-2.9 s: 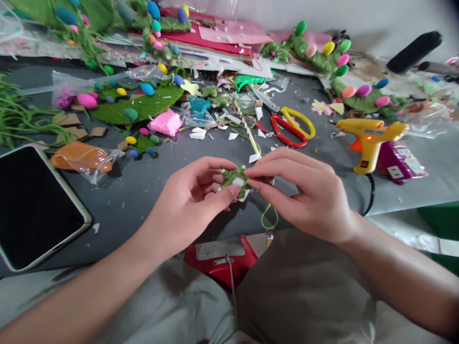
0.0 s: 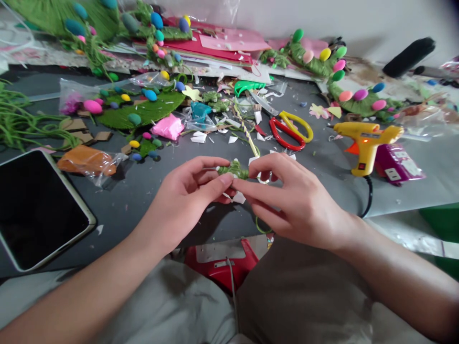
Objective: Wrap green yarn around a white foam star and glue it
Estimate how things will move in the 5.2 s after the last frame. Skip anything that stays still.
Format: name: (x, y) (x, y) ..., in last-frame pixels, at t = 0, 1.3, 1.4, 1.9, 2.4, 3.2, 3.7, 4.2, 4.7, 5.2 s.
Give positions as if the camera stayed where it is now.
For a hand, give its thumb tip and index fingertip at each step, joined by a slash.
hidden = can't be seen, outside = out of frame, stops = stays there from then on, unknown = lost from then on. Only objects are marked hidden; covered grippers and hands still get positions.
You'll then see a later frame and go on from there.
foam star wrapped in green yarn: (234, 172) (232, 177) (232, 177) (228, 173) (237, 180) stops
green yarn strand: (263, 226) (247, 212) (244, 212) (264, 199) (267, 200) (269, 194) (266, 187) (275, 203) (277, 196) (281, 199)
left hand: (235, 175)/(232, 166) (236, 180)/(230, 169) (233, 179)/(229, 168) (232, 176)/(226, 165) (243, 185)/(236, 174) (246, 191)/(236, 175) (247, 191)/(239, 175) (239, 182)/(236, 171) (240, 180)/(236, 171) (239, 184)/(233, 174)
right hand: (255, 196)/(235, 188) (256, 191)/(248, 180) (250, 195)/(253, 177) (255, 189)/(254, 187) (259, 180)/(260, 183) (255, 183)/(252, 185) (250, 186)/(248, 190) (255, 191)/(242, 193) (259, 189)/(245, 191) (260, 193)/(245, 191)

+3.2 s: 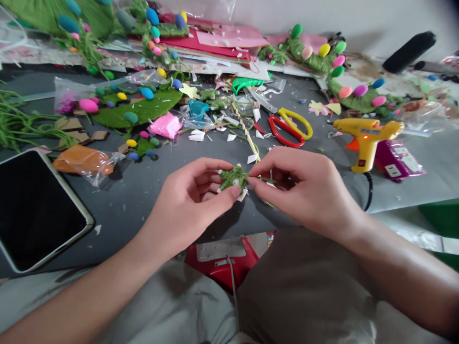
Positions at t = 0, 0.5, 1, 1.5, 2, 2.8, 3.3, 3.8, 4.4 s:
foam star wrapped in green yarn: (235, 180) (234, 180) (234, 176) (235, 177) (232, 179) (235, 179) (209, 157) (193, 143) (170, 134)
green yarn strand: (267, 191) (264, 184) (273, 201) (275, 193) (279, 196) (269, 193) (234, 174) stops
red and yellow scissors: (280, 118) (280, 118) (280, 118) (280, 118) (280, 118) (280, 118) (280, 118) (279, 134) (278, 152)
left hand: (244, 189)/(235, 173) (246, 189)/(238, 173) (237, 180)/(235, 169) (238, 178)/(234, 169) (237, 182)/(232, 172) (244, 184)/(234, 175) (210, 166)/(209, 151) (190, 160)/(193, 139) (169, 148)/(176, 124)
right hand: (254, 181)/(251, 183) (248, 184)/(246, 188) (254, 189)/(240, 191) (258, 186)/(244, 189) (258, 190)/(243, 189) (252, 182)/(251, 186) (295, 149)/(301, 164) unknown

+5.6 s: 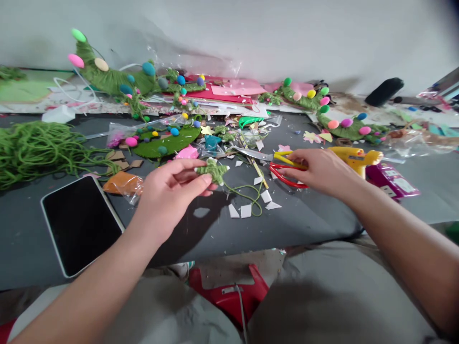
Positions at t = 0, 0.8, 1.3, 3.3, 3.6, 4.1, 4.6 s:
foam star wrapped in green yarn: (214, 172) (243, 202) (240, 197) (245, 198) (247, 198) (245, 201) (244, 201)
yellow hot glue gun: (355, 159) (355, 159) (355, 159) (357, 162) (377, 153) (322, 211) (314, 212)
left hand: (213, 176)/(207, 166) (248, 209)/(245, 197) (246, 204)/(239, 193) (247, 203)/(241, 191) (249, 208)/(243, 191) (244, 199)/(242, 194) (245, 201)/(241, 194)
right hand: (282, 168)/(292, 170) (249, 202)/(242, 193) (249, 209)/(261, 205) (343, 171)/(369, 186) (344, 163)/(343, 166) (294, 225)/(302, 235) (289, 225)/(309, 239)

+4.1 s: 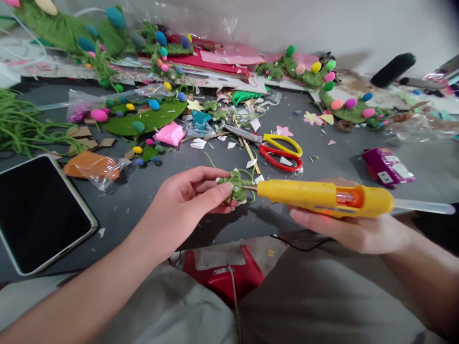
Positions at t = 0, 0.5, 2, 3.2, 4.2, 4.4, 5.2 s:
foam star wrapped in green yarn: (235, 186) (234, 187) (230, 182) (238, 181) (236, 183) (236, 185) (238, 199)
yellow hot glue gun: (326, 199) (318, 200) hidden (342, 137) stops
left hand: (233, 184)/(232, 179) (234, 187)/(231, 179) (231, 183)/(225, 175) (238, 186)/(229, 179) (242, 192)/(231, 176) (243, 193)/(233, 178) (247, 202)/(246, 193)

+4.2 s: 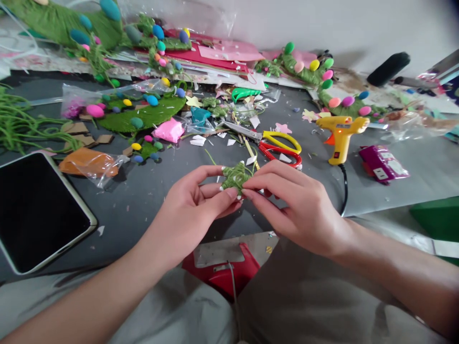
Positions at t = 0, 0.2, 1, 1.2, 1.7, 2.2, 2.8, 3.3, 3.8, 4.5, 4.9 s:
foam star wrapped in green yarn: (237, 179) (237, 181) (240, 195) (239, 196) (237, 189) (232, 180) (235, 186) stops
left hand: (244, 187)/(232, 173) (245, 189)/(234, 174) (249, 198)/(248, 188) (249, 202)/(248, 188) (249, 195)/(241, 182) (238, 183)/(231, 171) (248, 191)/(241, 177) (245, 195)/(240, 176) (241, 189)/(239, 176) stops
right hand: (251, 194)/(245, 193) (254, 193)/(248, 195) (262, 189)/(252, 197) (259, 193)/(251, 197) (256, 191)/(251, 189) (249, 194)/(253, 195) (253, 190)/(247, 194) (252, 197)/(246, 196) (262, 198)/(246, 191) stops

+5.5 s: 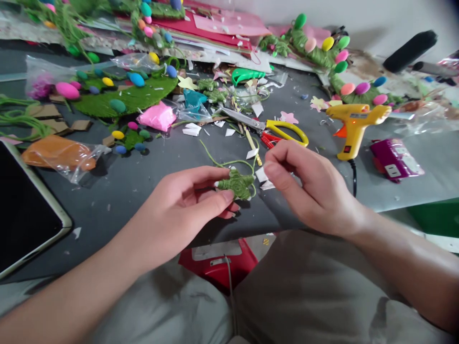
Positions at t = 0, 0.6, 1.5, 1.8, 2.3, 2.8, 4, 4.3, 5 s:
foam star wrapped in green yarn: (237, 183) (230, 172) (227, 172) (229, 172) (230, 172) (227, 171) (228, 168) (230, 168) (232, 170)
left hand: (240, 193)/(236, 174) (232, 183)/(231, 165) (228, 179)/(229, 163) (226, 185)/(228, 164) (231, 183)/(228, 166) (228, 179)/(227, 165) (223, 180)/(219, 163) (245, 163)/(234, 146) (225, 187)/(225, 169)
right hand: (266, 169)/(273, 181) (252, 187)/(237, 173) (249, 193)/(229, 172) (252, 194)/(235, 166) (252, 163)/(268, 180) (245, 201)/(228, 179) (251, 190)/(235, 158) (273, 139)/(274, 146) (253, 179)/(260, 186)

